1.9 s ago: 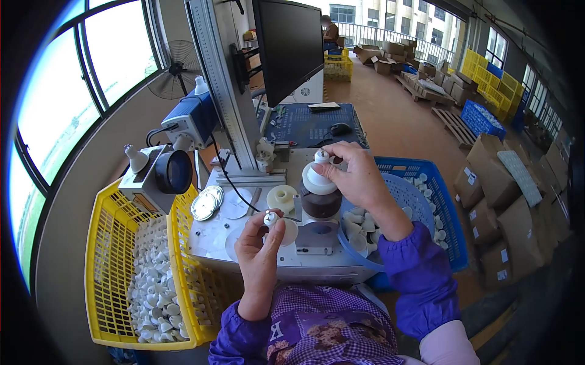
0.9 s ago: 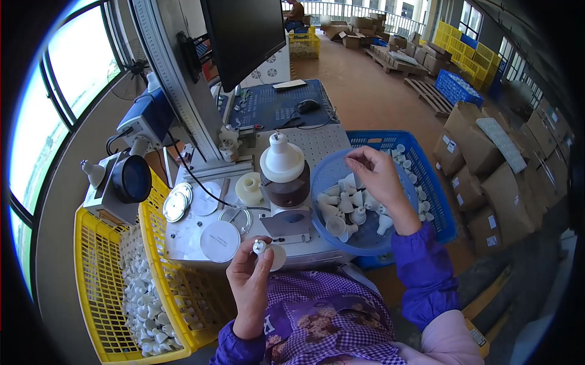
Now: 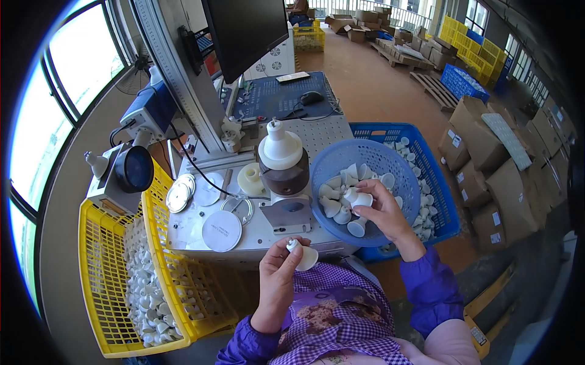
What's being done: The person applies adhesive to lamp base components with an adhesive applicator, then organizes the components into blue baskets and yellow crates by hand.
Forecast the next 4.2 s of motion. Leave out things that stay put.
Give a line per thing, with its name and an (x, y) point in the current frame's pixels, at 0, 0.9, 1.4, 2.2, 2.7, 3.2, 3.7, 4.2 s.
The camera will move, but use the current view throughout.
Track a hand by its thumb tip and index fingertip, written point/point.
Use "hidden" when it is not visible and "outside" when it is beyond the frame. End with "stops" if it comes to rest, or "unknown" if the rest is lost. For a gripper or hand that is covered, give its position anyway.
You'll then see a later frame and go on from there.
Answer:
white lamp cup: (302, 254) (257, 151) (206, 202) (246, 240) (264, 256) (275, 259) (272, 249) (260, 141)
white lamp cup: (279, 141) (279, 141) (231, 186) (269, 231) (281, 248) (293, 251) (297, 238) (292, 143)
white lamp cup: (359, 199) (355, 193) (278, 143) (278, 142) (279, 142) (279, 142) (279, 142) (278, 155)
white lamp cup: hidden hidden hidden hidden (358, 226) (359, 207) (363, 205) (343, 143)
left hand: (297, 248)/(299, 239) (276, 143)/(257, 126) (230, 187)/(219, 175) (267, 232)/(261, 223) (280, 247)/(276, 240) (295, 252)/(289, 243) (298, 243)/(292, 228) (291, 138)/(281, 132)
right hand: (357, 208)/(358, 194) (353, 191)/(353, 179) (265, 140)/(275, 128) (273, 141)/(282, 123) (368, 228)/(361, 219) (369, 214)/(367, 202) (368, 205)/(369, 195) (353, 136)/(347, 125)

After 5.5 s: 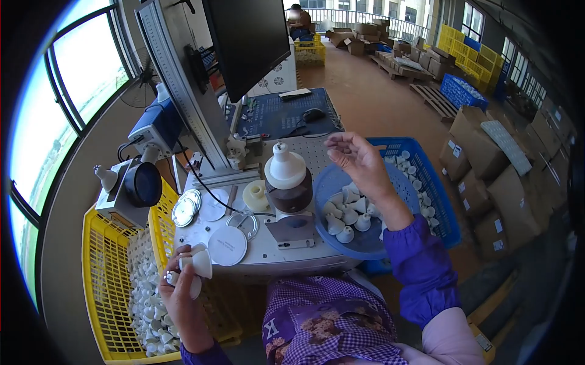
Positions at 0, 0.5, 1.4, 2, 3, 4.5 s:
white lamp cup: (181, 282) (134, 300) hidden hidden hidden hidden
white lamp cup: (197, 264) (143, 295) hidden hidden hidden hidden
white lamp cup: (284, 162) (284, 162) (284, 162) (253, 204) (266, 251) (276, 257)
white lamp cup: (363, 223) (364, 223) (369, 214) (285, 160) stops
left hand: (187, 267)/(186, 257) (135, 291)/(131, 290) (271, 235)/(266, 224) (253, 204)/(247, 190) (265, 249)/(263, 239) (292, 244)/(284, 241)
right hand: (330, 155)/(333, 138) (369, 228)/(365, 215) (375, 210)/(373, 203) (278, 158)/(285, 145) (332, 161)/(336, 157) (376, 207)/(373, 206)

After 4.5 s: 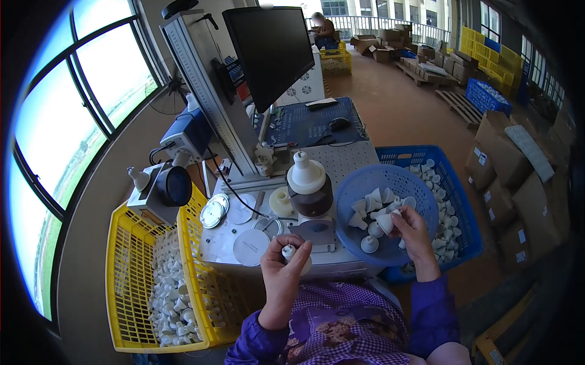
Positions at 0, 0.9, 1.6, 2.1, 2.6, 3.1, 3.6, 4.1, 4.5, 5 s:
white lamp cup: (294, 257) (255, 236) (272, 250) (277, 257) (272, 267) (287, 269) (292, 273) (304, 171) (233, 223) (223, 268)
white lamp cup: (304, 171) (274, 224) (291, 239) (296, 245) (291, 255) (302, 259) (307, 264) (323, 172) (256, 205) (235, 251)
white lamp cup: (388, 221) (305, 167) (303, 170) (303, 170) (305, 168) (305, 168) (305, 168) (308, 191) (247, 232) hidden
white lamp cup: hidden hidden hidden hidden (379, 215) (379, 220) (387, 217) (383, 202) (314, 161) (314, 168)
left hand: (309, 245)/(302, 242) (272, 225)/(265, 216) (289, 240)/(284, 231) (295, 247)/(292, 238) (289, 256)/(286, 248) (301, 261)/(295, 252) (308, 266)/(300, 257) (319, 168)/(308, 161) (246, 206)/(245, 194) (228, 253)/(228, 243)
right hand: (394, 213)/(391, 213) (294, 167)/(306, 155) (295, 168)/(304, 155) (299, 167)/(307, 154) (382, 225)/(379, 215) (375, 226)/(377, 218) (386, 208)/(381, 209) (380, 198)/(378, 191) (304, 158)/(306, 149) (295, 168)/(296, 157)

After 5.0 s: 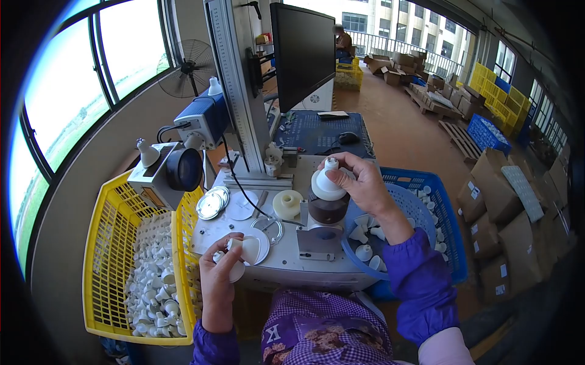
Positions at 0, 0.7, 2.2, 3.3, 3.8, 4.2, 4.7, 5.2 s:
white lamp cup: (226, 264) (218, 277) hidden hidden hidden hidden hidden hidden
white lamp cup: (243, 248) (232, 262) hidden hidden hidden hidden hidden hidden
white lamp cup: (329, 176) (326, 177) (313, 174) (321, 172) (269, 227) (286, 248) (294, 270) (305, 271)
white lamp cup: (377, 264) hidden (381, 260) (390, 198) (330, 175) stops
left hand: (238, 248)/(239, 238) (224, 261)/(226, 258) (156, 281)/(145, 277) (342, 174)/(327, 160) (277, 222)/(278, 211) (294, 243)/(295, 234) (305, 264)/(305, 255) (305, 262)/(312, 258)
right hand: (326, 173)/(324, 163) (324, 176)/(330, 165) (387, 259)/(388, 254) (397, 195)/(395, 190) (326, 174)/(330, 160) (326, 174)/(330, 160) (371, 226)/(373, 216) (369, 255)/(369, 245)

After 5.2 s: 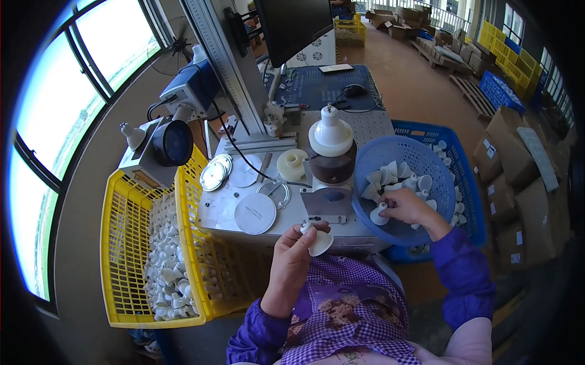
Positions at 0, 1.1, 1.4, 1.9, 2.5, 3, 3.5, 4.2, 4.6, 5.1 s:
white lamp cup: (315, 237) (296, 249) (290, 164) (261, 181) (276, 229) (261, 249) (157, 262) hidden hidden hidden
white lamp cup: (330, 126) (330, 126) (330, 126) (293, 162) (303, 217) (285, 232) (167, 254) hidden hidden hidden
white lamp cup: (380, 214) (391, 197) (398, 178) (334, 123) (328, 129) (329, 129) (329, 129) (329, 129) (329, 129) (330, 123)
white lamp cup: hidden hidden hidden hidden hidden hidden (390, 188) (402, 188) (401, 191) (390, 140)
left hand: (310, 230)/(317, 225) (312, 230)/(306, 242) (327, 147)/(309, 128) (295, 162)/(281, 149) (300, 216)/(297, 207) (281, 233)/(278, 225) (161, 249)/(154, 247) (298, 241)/(295, 233) (331, 238)/(332, 230) (338, 120)/(322, 108)
right hand: (383, 217)/(383, 207) (396, 200)/(396, 188) (403, 180)/(401, 166) (335, 112)/(332, 103) (324, 122)/(325, 110) (349, 116)/(352, 101) (394, 192)/(393, 185) (402, 188)/(398, 179) (403, 186)/(400, 178) (394, 135)/(392, 124)

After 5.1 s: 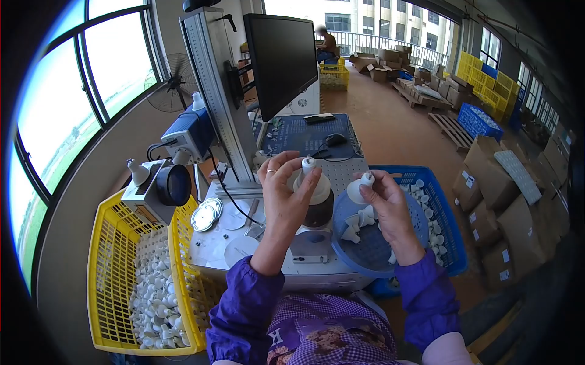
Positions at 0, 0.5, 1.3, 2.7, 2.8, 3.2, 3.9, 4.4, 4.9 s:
white lamp cup: (311, 176) (271, 234) (311, 275) (311, 285) (311, 285) (285, 212) (260, 245) (271, 266) (284, 282)
white lamp cup: (361, 188) (310, 182) (312, 181) (312, 181) (312, 181) (312, 181) (281, 232) (292, 254) (304, 273)
white lamp cup: hidden hidden hidden (368, 231) (371, 234) (372, 226) (310, 180) stops
left hand: (317, 175)/(305, 164) (270, 234)/(266, 224) (317, 273)/(312, 267) (317, 279)/(319, 276) (317, 278)/(317, 275) (309, 204)/(298, 192) (282, 233)/(271, 223) (291, 255)/(283, 245) (309, 274)/(301, 265)
right hand: (364, 184)/(362, 175) (305, 179)/(311, 164) (340, 169)/(338, 162) (374, 227)/(377, 219) (375, 228)/(379, 223) (376, 218)/(382, 216) (300, 174)/(318, 171) (302, 181)/(308, 167) (359, 184)/(361, 175)

